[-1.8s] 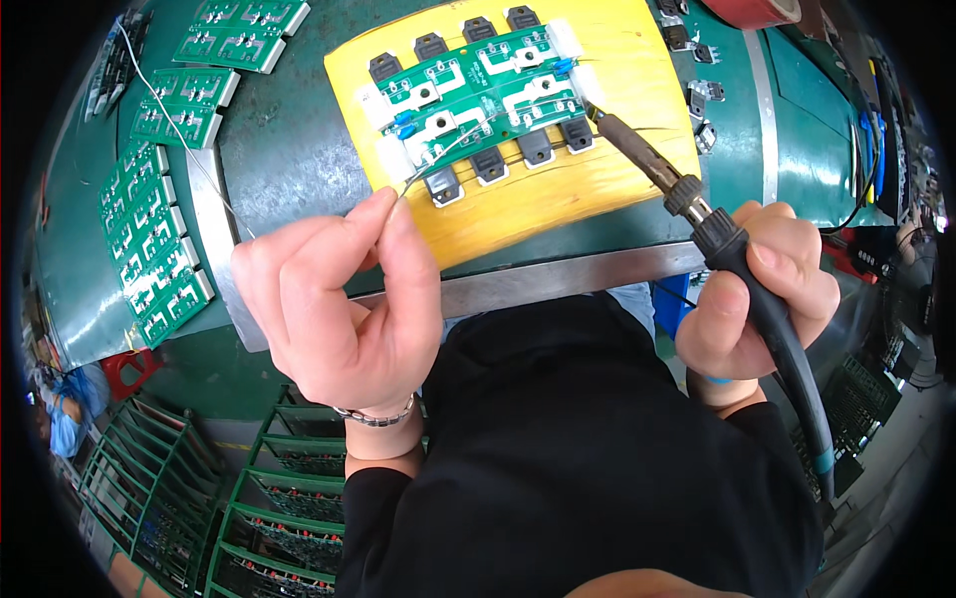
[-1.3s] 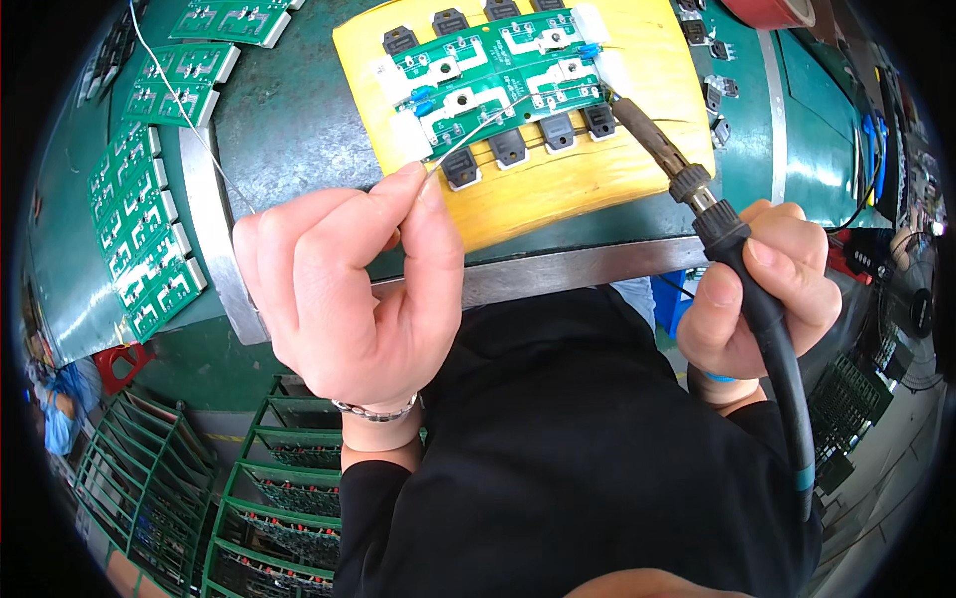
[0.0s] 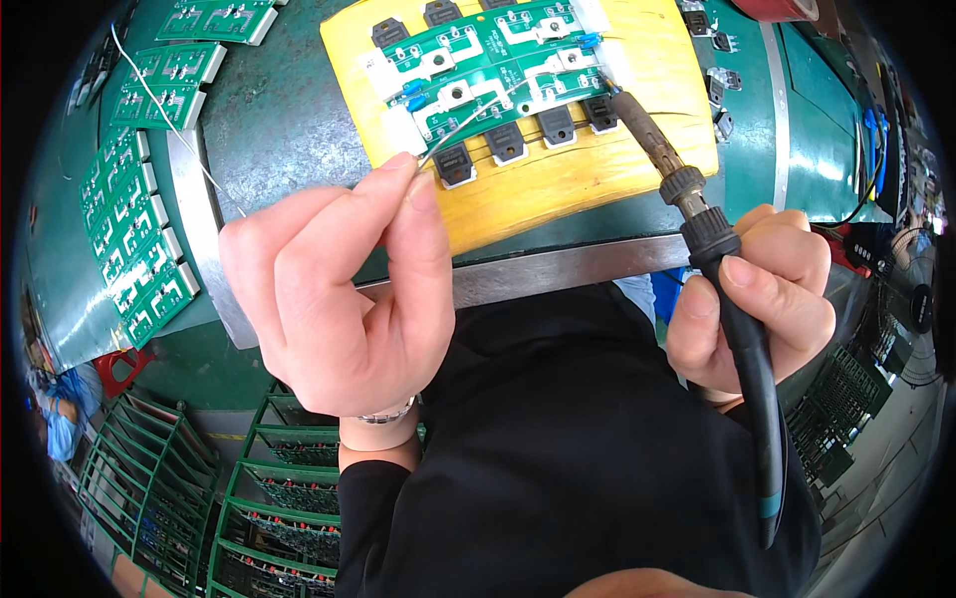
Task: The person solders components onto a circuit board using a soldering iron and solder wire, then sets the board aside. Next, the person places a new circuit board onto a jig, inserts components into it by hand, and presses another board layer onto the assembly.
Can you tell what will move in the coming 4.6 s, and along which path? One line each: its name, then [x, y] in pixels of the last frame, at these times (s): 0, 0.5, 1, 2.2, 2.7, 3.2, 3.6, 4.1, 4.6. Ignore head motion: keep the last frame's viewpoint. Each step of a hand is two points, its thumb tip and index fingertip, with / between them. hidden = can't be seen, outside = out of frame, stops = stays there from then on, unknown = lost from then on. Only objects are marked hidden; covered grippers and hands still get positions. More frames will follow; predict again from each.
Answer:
black-handled soldering iron: [710, 236] [728, 240] [741, 229] [734, 60] [693, 23] [768, 107] [776, 157] [781, 181] [738, 199]
silver solder wire: [236, 206] [240, 201] [238, 204] [276, 174] [260, 195] [274, 178] [308, 151] [321, 159] [233, 190]
left hand: [395, 180]/[385, 155] [403, 181]/[400, 158] [396, 185]/[391, 162] [464, 254]/[460, 261] [469, 278]/[460, 282] [446, 250]/[456, 253] [483, 245]/[483, 246] [471, 240]/[494, 242] [394, 190]/[393, 183]
right hand: [652, 279]/[719, 270] [674, 292]/[761, 278] [738, 292]/[780, 235] [589, 143]/[682, 89] [572, 152]/[644, 67] [763, 206]/[776, 116] [784, 228]/[800, 149] [805, 239]/[800, 166] [730, 233]/[773, 203]

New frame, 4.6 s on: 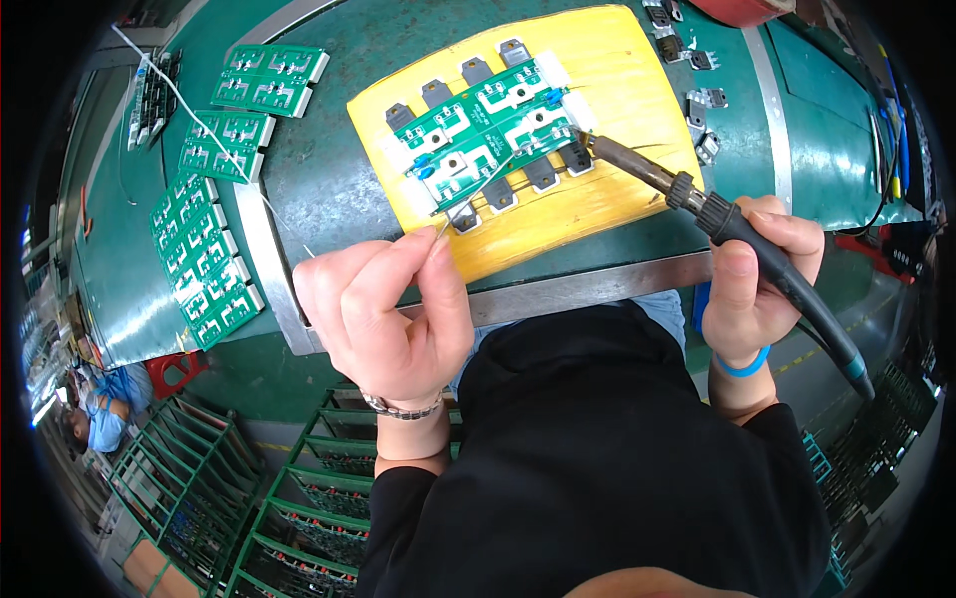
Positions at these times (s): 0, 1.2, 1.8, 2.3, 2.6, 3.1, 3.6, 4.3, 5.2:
black-handled soldering iron: [719, 218] [703, 220] [707, 219] [704, 214] [713, 219] [694, 218] [691, 215] [684, 220] [684, 225]
left hand: [413, 235]/[408, 232] [451, 226]/[440, 220] [412, 224]/[405, 221] [442, 218]/[434, 214] [417, 232]/[403, 226] [412, 228]/[406, 225] [423, 218]/[417, 216] [417, 223]/[411, 220] [426, 220]/[418, 215]
right hand: [712, 252]/[756, 217] [688, 255]/[746, 222] [695, 255]/[752, 219] [694, 247]/[745, 215] [700, 253]/[751, 216] [684, 255]/[737, 217] [684, 249]/[733, 211] [676, 255]/[729, 216] [670, 264]/[729, 223]

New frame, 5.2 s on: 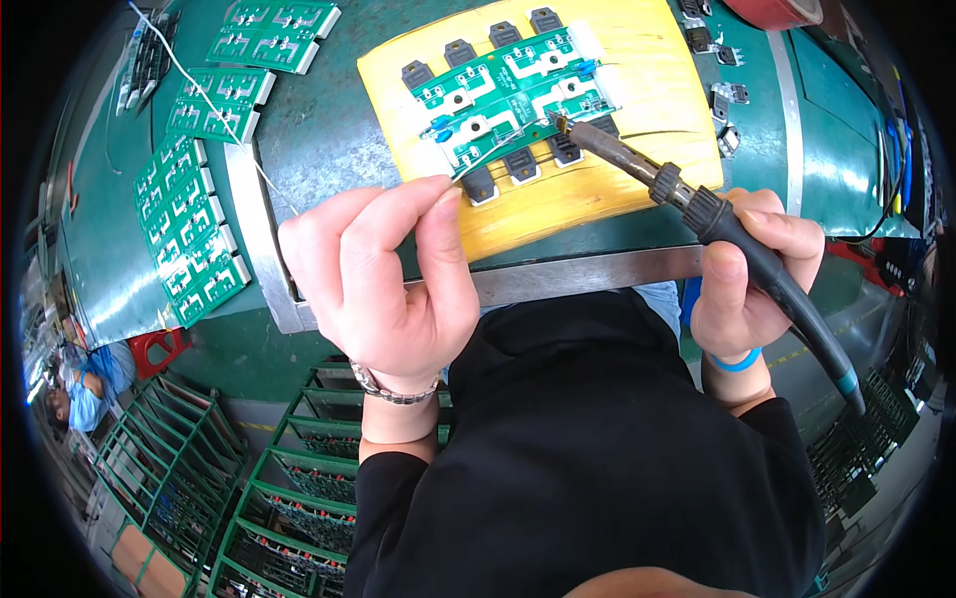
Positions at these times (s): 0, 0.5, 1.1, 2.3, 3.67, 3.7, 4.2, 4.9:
black-handled soldering iron: [708, 215] [700, 211] [720, 214] [717, 214] [763, 193] [762, 192] [755, 157] [810, 156]
silver solder wire: [287, 203] [291, 185] [266, 225] [279, 186] [291, 198] [292, 197] [308, 196] [296, 208]
left hand: [435, 189]/[429, 183] [458, 187]/[453, 178] [385, 219]/[373, 208] [422, 194]/[414, 180] [415, 233]/[421, 205] [416, 232]/[420, 205] [453, 215]/[449, 192] [399, 217]/[403, 186]
right hand: [690, 254]/[753, 218] [687, 247]/[744, 209] [698, 251]/[757, 212] [709, 255]/[767, 210] [812, 255]/[822, 194] [815, 251]/[822, 191] [815, 188]/[800, 130] [857, 205]/[836, 130]

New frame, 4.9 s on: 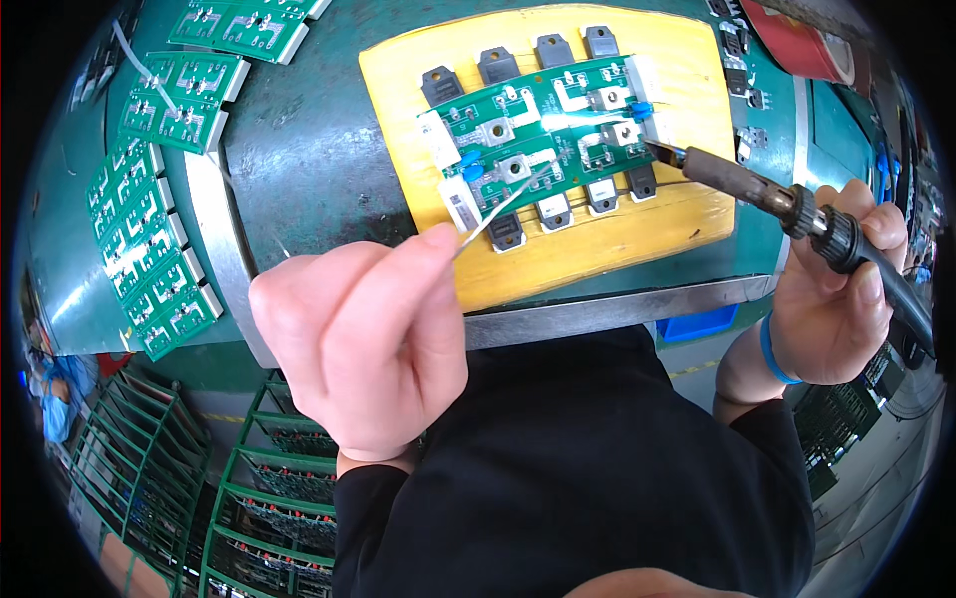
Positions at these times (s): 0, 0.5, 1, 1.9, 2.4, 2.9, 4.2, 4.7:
black-handled soldering iron: [831, 235] [826, 264] [756, 267] [721, 245] [750, 260] [711, 258] stops
silver solder wire: [279, 247] [258, 232] [260, 233] [274, 213] [255, 228] [268, 220] [272, 216] [272, 210]
left hand: [402, 253]/[418, 227] [361, 240]/[364, 227] [376, 232]/[375, 211] [401, 220]/[405, 200] [376, 231]/[377, 217] [392, 225]/[395, 219] [393, 227]/[400, 220] [397, 226]/[405, 215]
right hand: [863, 292]/[860, 217] [850, 333]/[849, 272] [770, 318]/[799, 264] [743, 277]/[761, 231] [772, 299]/[792, 248] [717, 299]/[756, 256] [716, 302]/[745, 247] [715, 302]/[743, 248]

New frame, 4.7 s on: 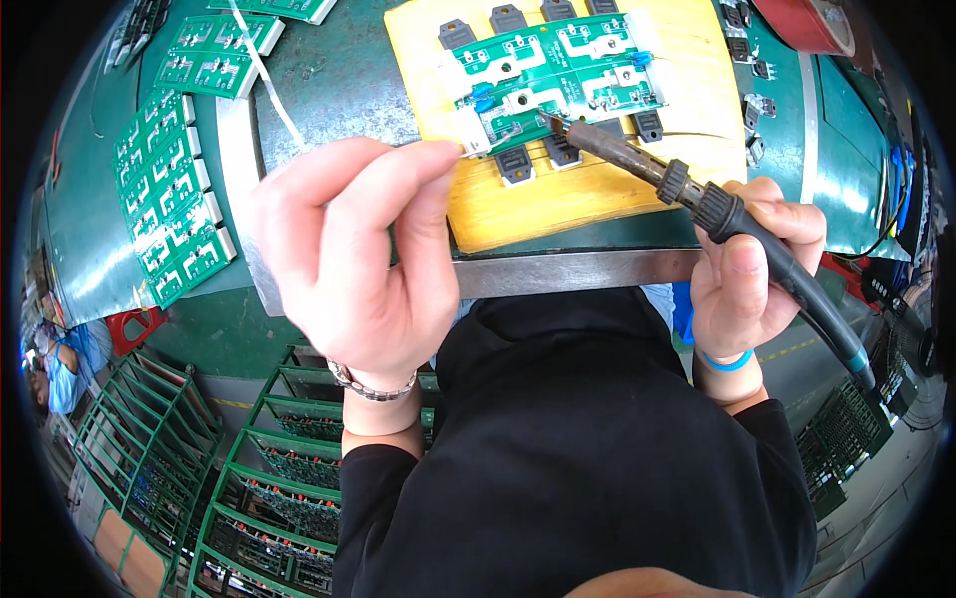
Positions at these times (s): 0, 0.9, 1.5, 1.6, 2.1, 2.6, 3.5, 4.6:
black-handled soldering iron: [720, 212] [703, 212] [702, 212] [702, 212] [701, 213] [718, 218] [693, 225] [766, 199]
silver solder wire: [296, 138] [296, 184] [296, 188] [300, 184] [372, 186] [414, 184] [308, 170] [430, 98]
left hand: [414, 163]/[421, 145] [417, 188]/[407, 172] [424, 189]/[415, 172] [422, 188]/[414, 171] [464, 207]/[464, 204] [498, 220]/[503, 210] [433, 200]/[443, 178] [506, 254]/[517, 239]
right hand: [731, 251]/[756, 200] [705, 251]/[743, 206] [703, 252]/[744, 208] [702, 251]/[743, 207] [701, 252]/[743, 208] [732, 263]/[761, 200] [681, 265]/[741, 215] [794, 249]/[798, 214]

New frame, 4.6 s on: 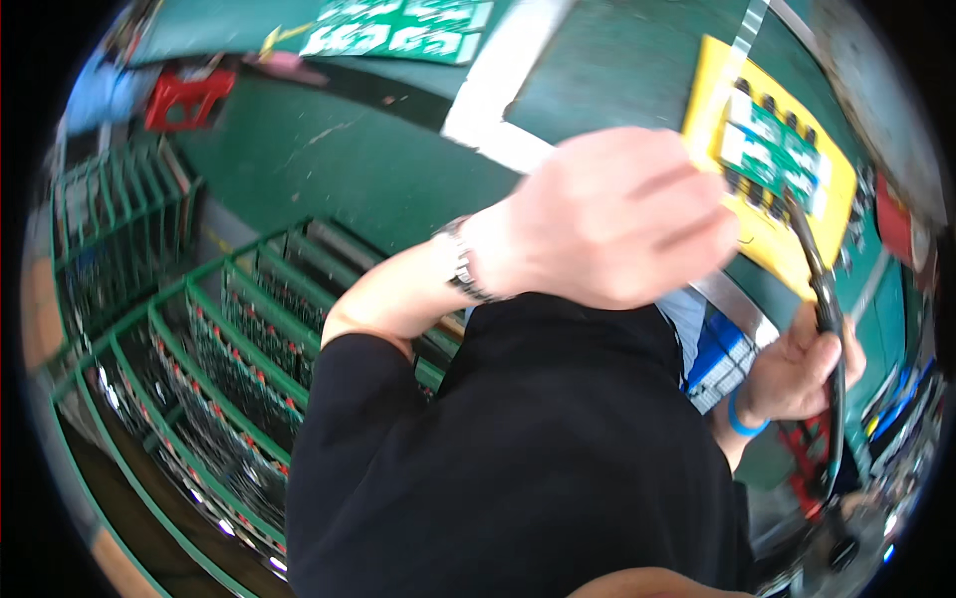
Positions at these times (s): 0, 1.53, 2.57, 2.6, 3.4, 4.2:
black-handled soldering iron: [826, 306] [786, 278] [832, 321] [844, 328] [794, 242] [826, 260]
silver solder wire: [717, 105] [597, 106] [607, 89] [610, 82] outside [611, 15]
green circuit board with black transistors and blue capacitors: [772, 154] [772, 154] [772, 154] [772, 154] [744, 139] [761, 166]
left hand: [679, 229]/[713, 219] [641, 174]/[683, 163] [632, 154]/[659, 138] [626, 145]/[658, 128] [646, 52]/[712, 27] [607, 135]/[677, 92]
right hand: [831, 346]/[839, 328] [769, 297]/[813, 292] [820, 349]/[852, 339] [830, 349]/[859, 342] [744, 261]/[775, 249] [773, 264]/[804, 261]

